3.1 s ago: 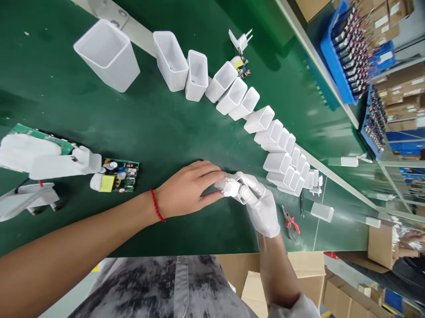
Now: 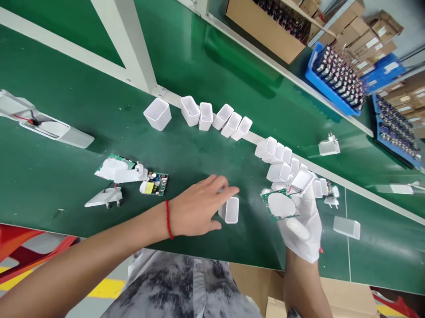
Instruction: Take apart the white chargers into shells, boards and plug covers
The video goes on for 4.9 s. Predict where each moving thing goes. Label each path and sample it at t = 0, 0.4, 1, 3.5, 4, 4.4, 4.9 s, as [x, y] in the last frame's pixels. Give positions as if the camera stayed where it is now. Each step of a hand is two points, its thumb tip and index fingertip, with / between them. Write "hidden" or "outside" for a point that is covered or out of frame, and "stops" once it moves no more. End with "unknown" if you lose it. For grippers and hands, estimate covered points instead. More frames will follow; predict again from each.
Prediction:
white charger shell: [230, 209] [230, 198] [230, 196] [230, 195] [229, 194] [230, 194] [236, 192]
circuit board with white plug cover: [280, 203] [260, 200] [238, 196] hidden hidden [235, 188] [241, 186]
left hand: [220, 226]/[235, 197] [231, 210]/[238, 188] [230, 204]/[238, 188] [229, 202]/[237, 185] [229, 201]/[238, 185] [229, 202]/[237, 186] [230, 204]/[238, 183]

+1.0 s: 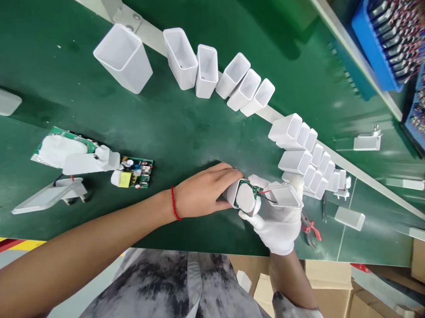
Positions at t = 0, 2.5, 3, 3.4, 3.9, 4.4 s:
white charger shell: [235, 193] [236, 193] [235, 193] [236, 193] [244, 188] [242, 189]
circuit board with white plug cover: [248, 197] hidden hidden [244, 186] [251, 182] [250, 191]
left hand: [233, 200]/[245, 182] [233, 198]/[246, 178] [233, 196]/[246, 178] [232, 197]/[245, 179] [234, 199]/[246, 175] [219, 180]/[232, 162]

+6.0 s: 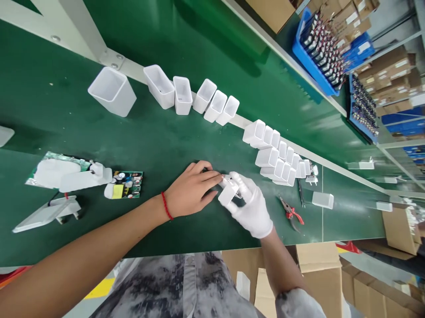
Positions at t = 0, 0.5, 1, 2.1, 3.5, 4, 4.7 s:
white charger shell: [228, 193] [298, 167] hidden [308, 121] stops
circuit board with white plug cover: [233, 184] hidden hidden [321, 106] stops
white charger shell: [228, 110] [228, 110] [228, 110] [228, 110] [221, 182] [218, 186] [218, 187]
circuit board with white plug cover: hidden hidden outside outside hidden [231, 181] [222, 176]
left hand: [217, 189]/[224, 179] [214, 184]/[221, 176] [213, 185]/[222, 176] [226, 117]/[229, 110] [215, 193]/[219, 165] [219, 196]/[224, 173] [219, 192]/[226, 172]
right hand: [229, 197]/[236, 173] [295, 162]/[281, 154] unknown

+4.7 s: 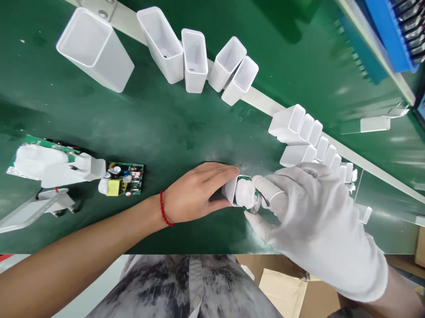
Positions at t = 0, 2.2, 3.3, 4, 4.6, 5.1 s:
white charger shell: [232, 190] [232, 192] [248, 184] [283, 187] [313, 110] [338, 46]
circuit board with white plug cover: [245, 193] [235, 199] hidden hidden hidden [379, 12]
left hand: [233, 198]/[245, 175] [236, 202]/[241, 182] [221, 181]/[219, 166] [221, 177]/[219, 170] [220, 183]/[222, 176] [220, 177]/[228, 173]
right hand: [254, 204]/[262, 197] [240, 195]/[242, 170] [251, 197]/[260, 191] [305, 186]/[294, 155] unknown

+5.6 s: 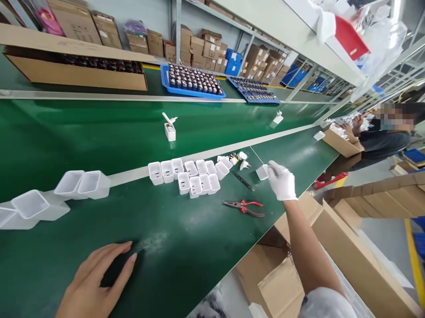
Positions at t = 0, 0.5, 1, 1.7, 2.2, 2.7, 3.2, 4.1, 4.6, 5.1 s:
white charger shell: [195, 186] [195, 186] [194, 200] [151, 241] [146, 250] [151, 264] [152, 255] [148, 255] stops
circuit board with white plug cover: [244, 162] [243, 159] [251, 155] [182, 220] [159, 233] [150, 246] [149, 238] hidden hidden [147, 252]
left hand: [133, 256]/[135, 245] [197, 204]/[200, 194] [193, 208]/[195, 208] [145, 262]/[146, 259] [149, 264]/[132, 235] [148, 264]/[141, 235] [154, 265]/[136, 233] [143, 264]/[140, 239] stops
right hand: [270, 168]/[269, 160] [242, 158]/[245, 156] [249, 160]/[250, 147] [178, 234]/[174, 202] [154, 252]/[151, 223] [152, 274]/[141, 235] [151, 256]/[140, 229] unknown

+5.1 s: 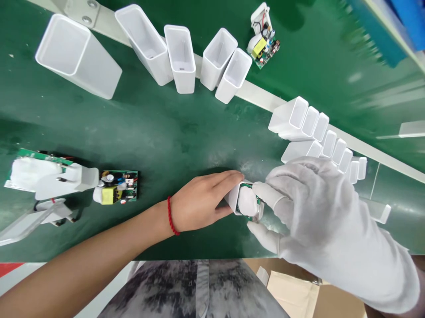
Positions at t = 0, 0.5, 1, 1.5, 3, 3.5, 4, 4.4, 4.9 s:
white charger shell: [236, 198] [236, 199] [243, 197] [247, 188] [254, 181] [281, 180] [349, 191] [347, 95] [339, 103]
circuit board with white plug cover: [248, 201] [246, 200] [250, 191] [256, 186] [262, 178] [307, 179] [353, 120] [387, 76] [360, 87]
circuit board with yellow transformer and plug cover: [264, 46] [264, 46] [264, 46] [264, 46] [264, 46] [264, 46] [264, 46] [264, 46] outside
left hand: [233, 202]/[246, 181] [234, 203]/[245, 180] [240, 205]/[244, 182] [238, 213]/[244, 178] [235, 193]/[249, 174] [237, 197]/[247, 174] [238, 194]/[239, 176] [242, 193]/[239, 176] [266, 190]/[274, 173]
right hand: [254, 210]/[261, 194] [256, 201]/[263, 199] [241, 229]/[249, 218] [246, 204]/[258, 206] [253, 196]/[258, 183] [299, 190]/[295, 169] outside/[406, 185] [386, 94]/[396, 76] [382, 115]/[408, 111]

